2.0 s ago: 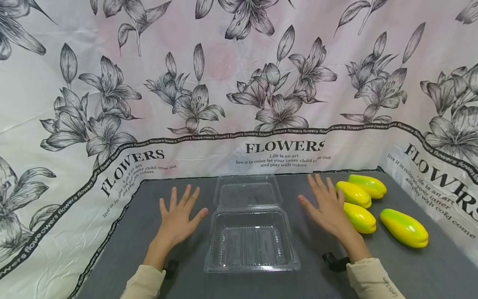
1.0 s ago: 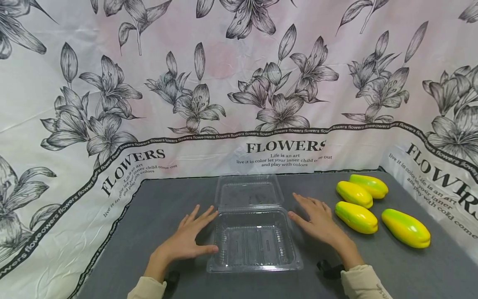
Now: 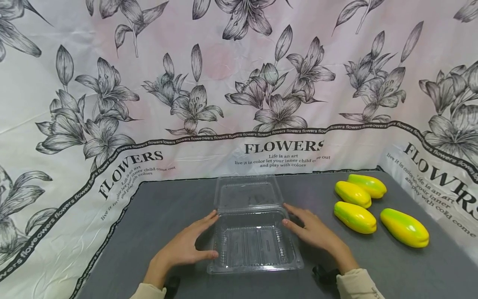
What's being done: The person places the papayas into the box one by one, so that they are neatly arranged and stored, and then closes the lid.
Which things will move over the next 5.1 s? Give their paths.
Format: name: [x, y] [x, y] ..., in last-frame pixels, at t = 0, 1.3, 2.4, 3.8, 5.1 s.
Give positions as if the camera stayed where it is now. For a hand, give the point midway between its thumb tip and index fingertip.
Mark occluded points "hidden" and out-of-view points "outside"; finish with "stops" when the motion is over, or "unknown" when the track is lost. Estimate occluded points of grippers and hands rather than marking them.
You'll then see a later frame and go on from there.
yellow-green papaya: [355, 218] [355, 218] [353, 216] [339, 212] [286, 194]
right hand: [287, 211] [341, 199] [351, 209] [337, 205] [289, 192]

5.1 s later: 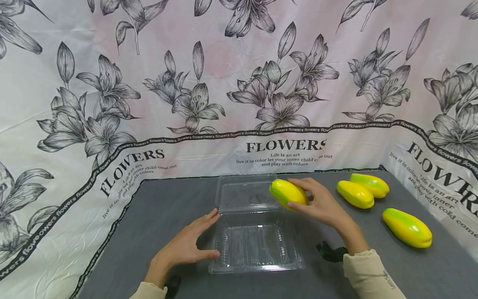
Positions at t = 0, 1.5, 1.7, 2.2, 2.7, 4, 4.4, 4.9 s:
yellow-green papaya: [289, 194] [246, 215] [242, 218] [236, 222] [235, 225] stops
right hand: [291, 192] [249, 213] [245, 216] [241, 221] stops

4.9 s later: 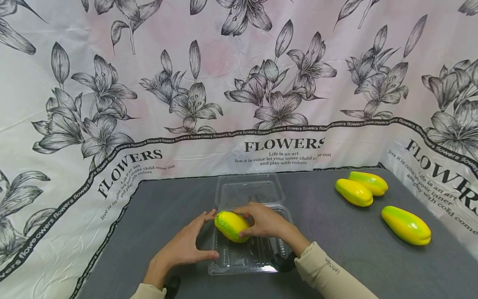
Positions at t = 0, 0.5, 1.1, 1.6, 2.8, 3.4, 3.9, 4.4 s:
right hand: [239, 223] [239, 223] [243, 221] [261, 215] [325, 198] [348, 190] [353, 183] [355, 185]

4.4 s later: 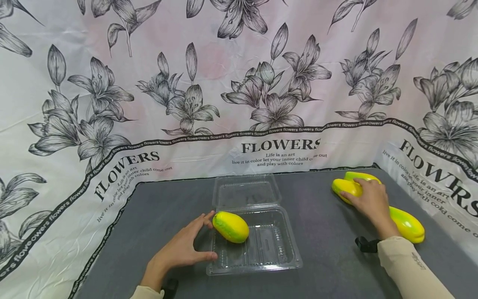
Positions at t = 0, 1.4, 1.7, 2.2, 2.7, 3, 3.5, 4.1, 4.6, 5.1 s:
yellow-green papaya: [349, 191] [337, 195] [336, 195] [320, 188] [298, 190] [283, 195] [256, 214] [237, 241] [233, 249] [232, 252]
right hand: [351, 185] [339, 190] [337, 190] [321, 185] [303, 187] [289, 193] [262, 214] [242, 237] [239, 244] [238, 248]

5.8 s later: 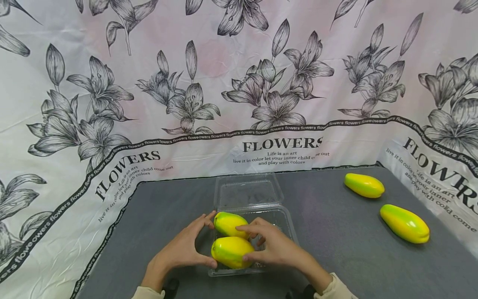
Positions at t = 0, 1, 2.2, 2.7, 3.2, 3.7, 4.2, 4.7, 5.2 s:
yellow-green papaya: [364, 185] [364, 185] [364, 185] [364, 185] [364, 185] [361, 185] [363, 185] [363, 185] [352, 183]
right hand: [243, 242] [285, 209] [346, 179] [358, 174] [363, 174] [362, 175] [367, 177] [365, 177] [353, 176]

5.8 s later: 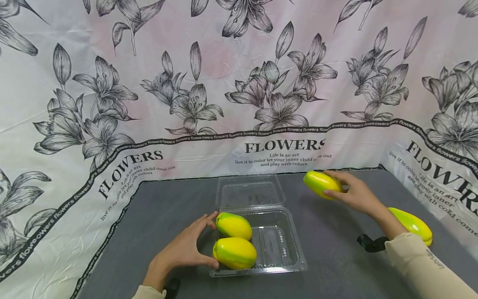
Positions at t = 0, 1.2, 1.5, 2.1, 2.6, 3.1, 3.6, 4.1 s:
yellow-green papaya: [323, 184] [273, 215] [269, 221] [268, 226] stops
right hand: [326, 180] [279, 212] [275, 218] [273, 224] [274, 224] [274, 224] [286, 218] [318, 212]

